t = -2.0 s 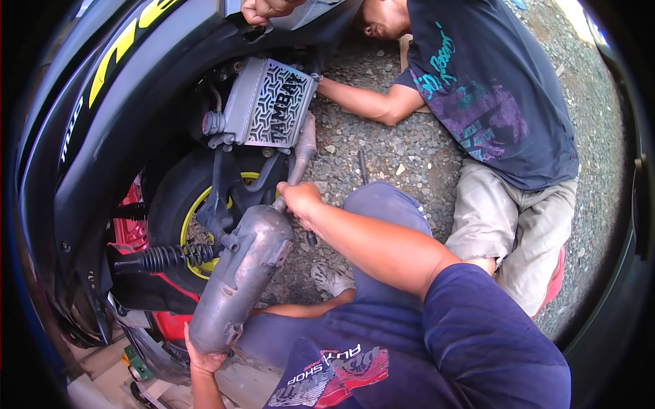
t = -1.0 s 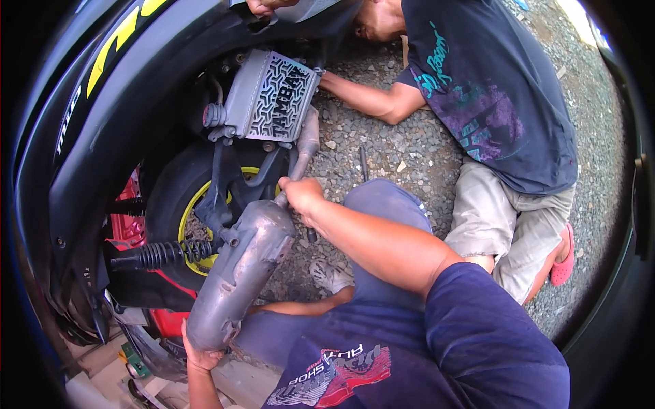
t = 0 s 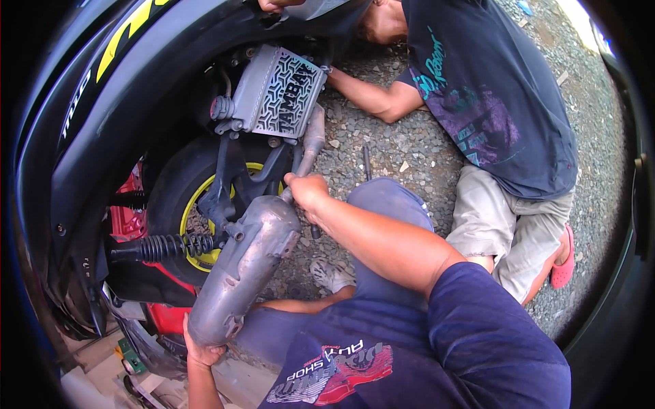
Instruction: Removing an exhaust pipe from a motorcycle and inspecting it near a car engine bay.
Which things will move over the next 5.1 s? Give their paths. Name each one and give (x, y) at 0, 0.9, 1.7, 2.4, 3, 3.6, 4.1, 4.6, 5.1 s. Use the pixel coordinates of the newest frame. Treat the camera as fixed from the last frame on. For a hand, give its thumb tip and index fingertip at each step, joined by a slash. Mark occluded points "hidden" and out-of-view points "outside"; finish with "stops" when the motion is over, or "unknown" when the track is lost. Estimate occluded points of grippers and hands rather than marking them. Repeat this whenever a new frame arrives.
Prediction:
metal exhaust pipe with muffler: (267, 227) (268, 228) (280, 221) (284, 246) (255, 323) outside hidden hidden hidden
socket wrench with long extension: (315, 231) (316, 232) (321, 230) (328, 252) (311, 335) outside hidden hidden hidden
left hand: (184, 313)/(215, 312) (183, 312)/(213, 311) (186, 307)/(218, 307) (172, 317)/(206, 321) (140, 332)/(169, 348) (122, 373)/(146, 380) (104, 340)/(121, 347) (103, 344)/(117, 356) (112, 357)/(124, 365)
right hand: (289, 176)/(295, 188) (289, 178)/(298, 188) (300, 171)/(304, 183) (312, 197)/(313, 212) (308, 282)/(305, 290) outside unknown

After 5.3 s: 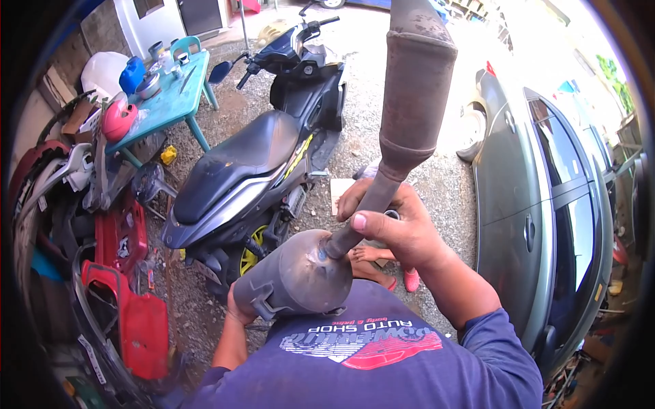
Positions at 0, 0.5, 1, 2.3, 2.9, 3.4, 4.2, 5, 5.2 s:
metal exhaust pipe with muffler: (309, 272) (299, 266) (270, 265) (278, 259) (386, 283) (440, 299) (446, 302) (441, 302) (446, 310)
socket wrench with long extension: (391, 216) (384, 176) (317, 164) (362, 269) (470, 307) (508, 342) (503, 345) (502, 357) (495, 371)
left hand: (241, 278)/(263, 271) (242, 275)/(259, 270) (275, 248)/(276, 236) (288, 232)/(283, 216) (345, 262)/(343, 250) (382, 268)/(381, 260) (369, 277)/(367, 274) (342, 279)/(341, 282) (356, 269)/(353, 274)
right hand: (356, 219)/(351, 216) (343, 169)/(341, 177) (260, 167)/(267, 173) (375, 216)/(360, 201) (502, 282)/(495, 267) (527, 329)/(525, 318) (527, 328)/(520, 327) (524, 335)/(518, 335) (520, 352)/(514, 348)

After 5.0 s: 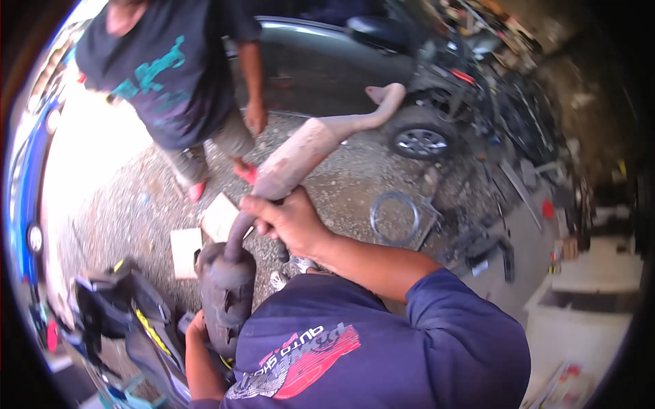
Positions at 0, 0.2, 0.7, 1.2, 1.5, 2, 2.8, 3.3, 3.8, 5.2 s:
metal exhaust pipe with muffler: (228, 274) (243, 259) (314, 219) (448, 178) (492, 181) (518, 162) (547, 134) (547, 117) (541, 96) (522, 75)
socket wrench with long extension: (281, 251) (311, 255) (451, 226) (522, 205) (539, 201) (556, 175) (567, 142) (564, 122) (555, 97) (528, 65)
left hand: (230, 334)/(235, 329) (222, 317)/(229, 315) (259, 245)/(266, 247) (393, 188)/(392, 194) (458, 184)/(454, 192) (488, 164)/(484, 171) (530, 136)/(529, 141) (534, 120)/(533, 125) (530, 100)/(530, 104) (518, 83)/(518, 85)
right hand: (251, 198)/(256, 200) (289, 200)/(287, 197) (415, 188)/(410, 196) (528, 171)/(522, 176) (548, 186)/(545, 190) (562, 170)/(561, 174) (570, 135)/(567, 137) (566, 115)/(563, 116) (554, 89)/(550, 89) (521, 57)/(519, 59)

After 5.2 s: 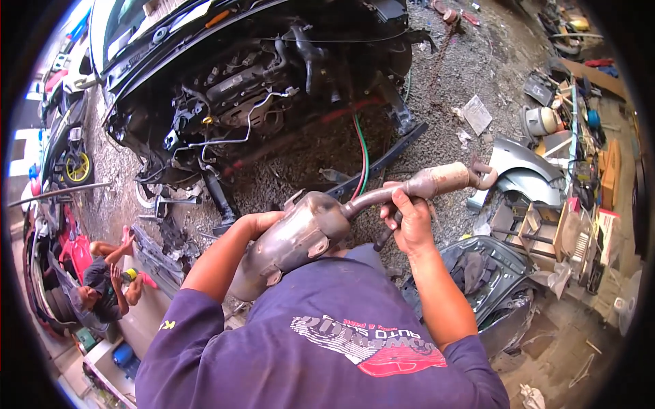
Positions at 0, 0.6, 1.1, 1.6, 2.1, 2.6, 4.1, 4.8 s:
metal exhaust pipe with muffler: (314, 224) (325, 212) (338, 203) (352, 198) (332, 185) (286, 195) (361, 153) (441, 160)
socket wrench with long extension: (386, 235) (389, 205) (398, 204) (415, 199) (382, 175) (324, 170) (404, 162) (466, 185)
left hand: (300, 224)/(307, 231) (310, 216)/(315, 224) (319, 213)/(323, 221) (334, 206)/(337, 216) (321, 201)/(325, 206) (281, 213)/(286, 216) (345, 155)/(349, 164) (426, 146)/(419, 154)
right hand: (398, 190)/(389, 187) (393, 168)/(385, 167) (401, 169)/(394, 168) (419, 164)/(412, 163) (380, 142)/(375, 143) (310, 142)/(308, 147) (418, 135)/(412, 137) (487, 173)/(480, 173)

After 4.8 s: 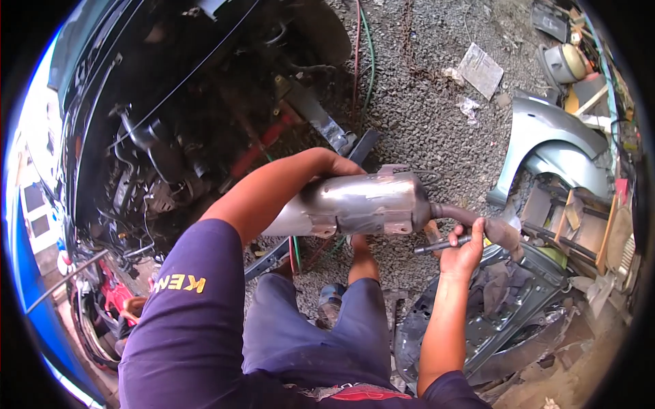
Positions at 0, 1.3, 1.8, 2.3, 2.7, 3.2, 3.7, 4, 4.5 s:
metal exhaust pipe with muffler: (394, 203) (349, 160) (349, 168) (362, 160) (366, 153) (366, 151) (348, 147) (355, 151) (358, 154)
socket wrench with long extension: (440, 245) (360, 230) (355, 234) (362, 228) (376, 215) (382, 220) (381, 231) (385, 258) (416, 204)
left hand: (369, 181)/(366, 191) (338, 126)/(331, 118) (352, 110)/(338, 97) (319, 103)/(314, 96) (325, 86)/(309, 84) stops
right hand: (483, 218)/(472, 216) (405, 223)/(395, 220) (396, 226)/(387, 225) (408, 219)/(398, 216) (413, 208)/(406, 205) (413, 213)/(404, 196) (406, 213)/(394, 202) (387, 247)/(386, 236) (432, 173)/(428, 167)

